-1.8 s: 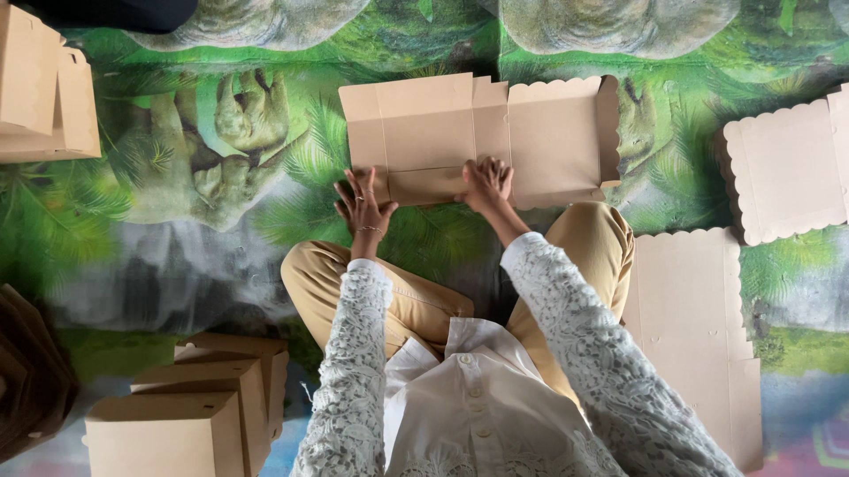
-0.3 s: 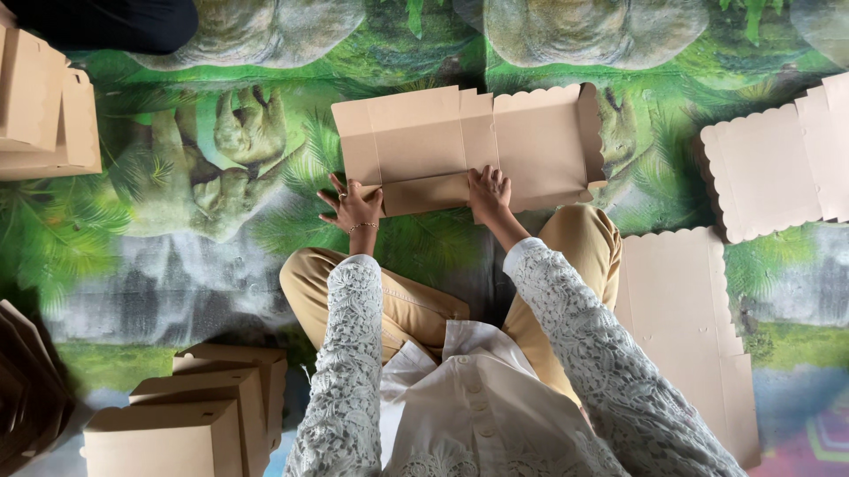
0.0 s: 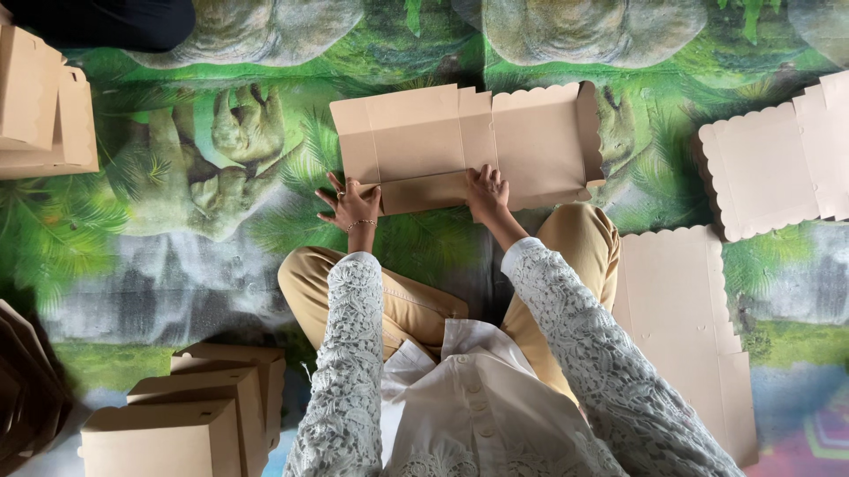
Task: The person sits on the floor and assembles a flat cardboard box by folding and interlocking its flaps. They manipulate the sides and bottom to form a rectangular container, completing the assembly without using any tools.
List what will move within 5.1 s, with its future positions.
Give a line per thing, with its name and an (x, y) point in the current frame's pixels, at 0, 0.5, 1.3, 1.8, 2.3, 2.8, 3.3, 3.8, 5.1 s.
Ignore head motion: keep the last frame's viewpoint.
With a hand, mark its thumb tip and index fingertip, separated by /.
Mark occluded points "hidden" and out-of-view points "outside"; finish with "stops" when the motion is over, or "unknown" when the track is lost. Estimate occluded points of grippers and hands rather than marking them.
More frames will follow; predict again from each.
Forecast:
brown cardboard box with scalloped lid: (467, 147) (465, 149) (463, 148) (463, 151) (427, 144) (400, 170) (408, 179) (412, 159) (413, 150)
left hand: (377, 191)/(359, 186) (376, 189)/(355, 174) (372, 205)/(344, 188) (356, 200)/(356, 201) (376, 238)/(378, 231) (433, 259)/(422, 269) (366, 271)/(355, 258) (393, 254)/(383, 250) (378, 239)/(379, 234)
right hand: (468, 204)/(474, 181) (465, 205)/(471, 183) (426, 210)/(436, 201) (449, 212)/(439, 205) (488, 234)/(459, 221) (444, 276)/(448, 252) (450, 283)/(455, 273) (485, 257)/(493, 225) (430, 252)/(426, 233)

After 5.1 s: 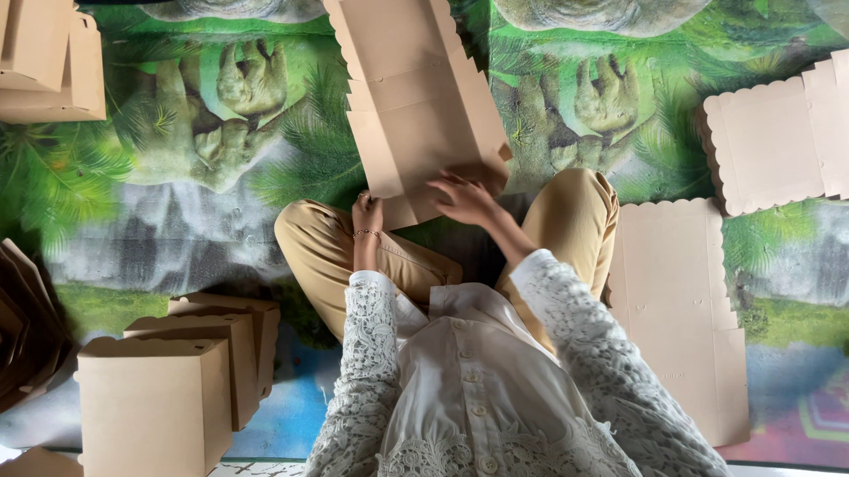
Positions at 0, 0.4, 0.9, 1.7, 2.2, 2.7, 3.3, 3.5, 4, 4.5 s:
brown cardboard box with scalloped lid: (417, 103) (412, 102) (411, 104) (407, 104) (408, 92) (412, 88) (410, 93) (408, 92) (398, 91) (403, 134)
left hand: (379, 197)/(381, 194) (385, 201)/(385, 196) (382, 203)/(384, 198) (381, 200)/(384, 202) (391, 194)/(392, 196) (394, 190)/(390, 186) (391, 194)/(392, 195) (392, 195)/(397, 198) (402, 168)/(392, 142) (445, 200)/(441, 194)
right hand: (429, 200)/(427, 183) (401, 198)/(389, 176) (404, 201)/(389, 175) (428, 239)/(423, 201) (438, 183)/(433, 183) (408, 186)/(420, 193) (410, 182)/(423, 190) (408, 183)/(422, 192) (432, 172)/(454, 187) (469, 194)/(463, 199)

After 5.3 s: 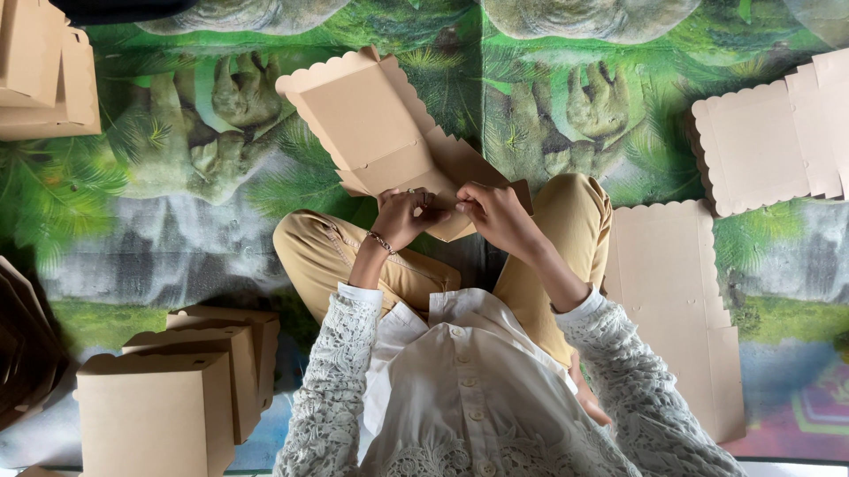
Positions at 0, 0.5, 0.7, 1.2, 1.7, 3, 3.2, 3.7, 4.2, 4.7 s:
brown cardboard box with scalloped lid: (402, 154) (401, 156) (401, 156) (400, 157) (399, 157) (404, 116) stops
left hand: (445, 215)/(438, 216) (443, 219)/(431, 218) (444, 221)/(434, 219) (446, 222)/(431, 224) (446, 223)/(434, 218) (404, 217)/(401, 214) stops
right hand: (464, 206)/(461, 206) (467, 206)/(464, 213) (471, 208)/(461, 213) (471, 207)/(462, 208) (466, 204)/(461, 207) (417, 210)/(415, 211) stops

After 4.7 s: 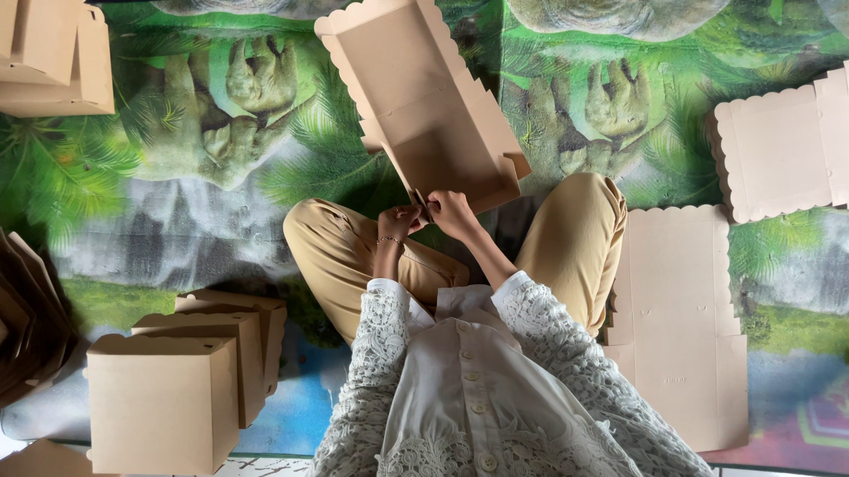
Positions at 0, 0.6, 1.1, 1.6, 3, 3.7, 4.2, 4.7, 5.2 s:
left hand: (420, 209)/(416, 209) (419, 211)/(416, 209) (425, 218)/(425, 217) (425, 214)/(422, 212) (425, 212)/(425, 213) (431, 209)/(420, 220) (415, 218)/(411, 219) (410, 215)/(404, 216) (481, 198)/(466, 186)
right hand: (432, 206)/(430, 201) (433, 205)/(430, 199) (431, 209)/(430, 205) (431, 209)/(428, 199) (428, 213)/(428, 206) (439, 222)/(427, 201) (433, 198)/(428, 196) (512, 176)/(526, 150) (493, 187)/(494, 189)

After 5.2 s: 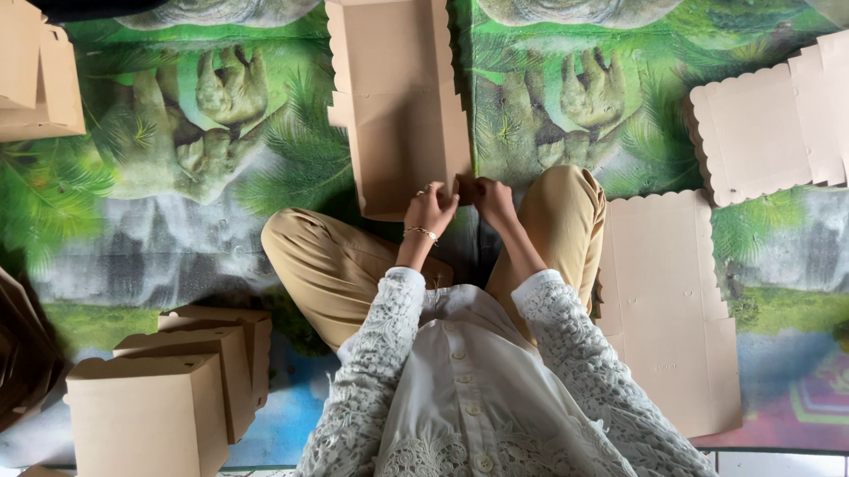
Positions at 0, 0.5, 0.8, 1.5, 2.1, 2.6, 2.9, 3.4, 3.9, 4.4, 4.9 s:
brown cardboard box with scalloped lid: (397, 103) (395, 103) (393, 102) (409, 120) (400, 129) (403, 128) (402, 127) (399, 122) (402, 114) stops
left hand: (458, 199)/(443, 188) (433, 191)/(432, 198) (433, 194)/(428, 199) (423, 180)/(417, 189) (411, 181)/(403, 186) (413, 183)/(410, 189) (414, 189)/(407, 189) (436, 202)/(435, 205) (452, 201)/(445, 205) (451, 203)/(444, 204) (448, 211)/(445, 209)
right hand: (470, 187)/(472, 189) (462, 193)/(458, 195) (450, 189)/(467, 177) (438, 193)/(451, 164) (422, 194)/(449, 194) (422, 198)/(429, 174) (425, 196)/(434, 182) (463, 203)/(466, 201) (455, 197)/(461, 194) (451, 201)/(455, 200) (451, 203)/(452, 205)

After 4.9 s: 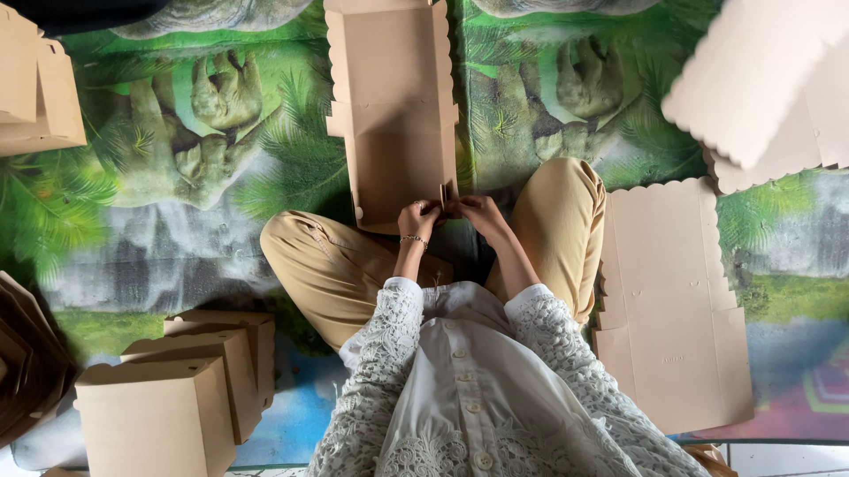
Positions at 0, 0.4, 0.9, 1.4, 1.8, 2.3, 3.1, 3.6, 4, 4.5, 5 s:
brown cardboard box with scalloped lid: (393, 111) (391, 112) (390, 111) (386, 112) (386, 112) (385, 110) (389, 109) (385, 111) (384, 108) (381, 105) (470, 117)
left hand: (444, 208)/(441, 206) (440, 206)/(436, 202) (440, 204)/(435, 201) (442, 209)/(440, 200) (439, 205)/(437, 199) (442, 203)/(438, 199) (443, 210)/(440, 202) (431, 200)/(429, 195) (423, 207)/(430, 203) (397, 207)/(400, 202) (392, 217)/(401, 214)

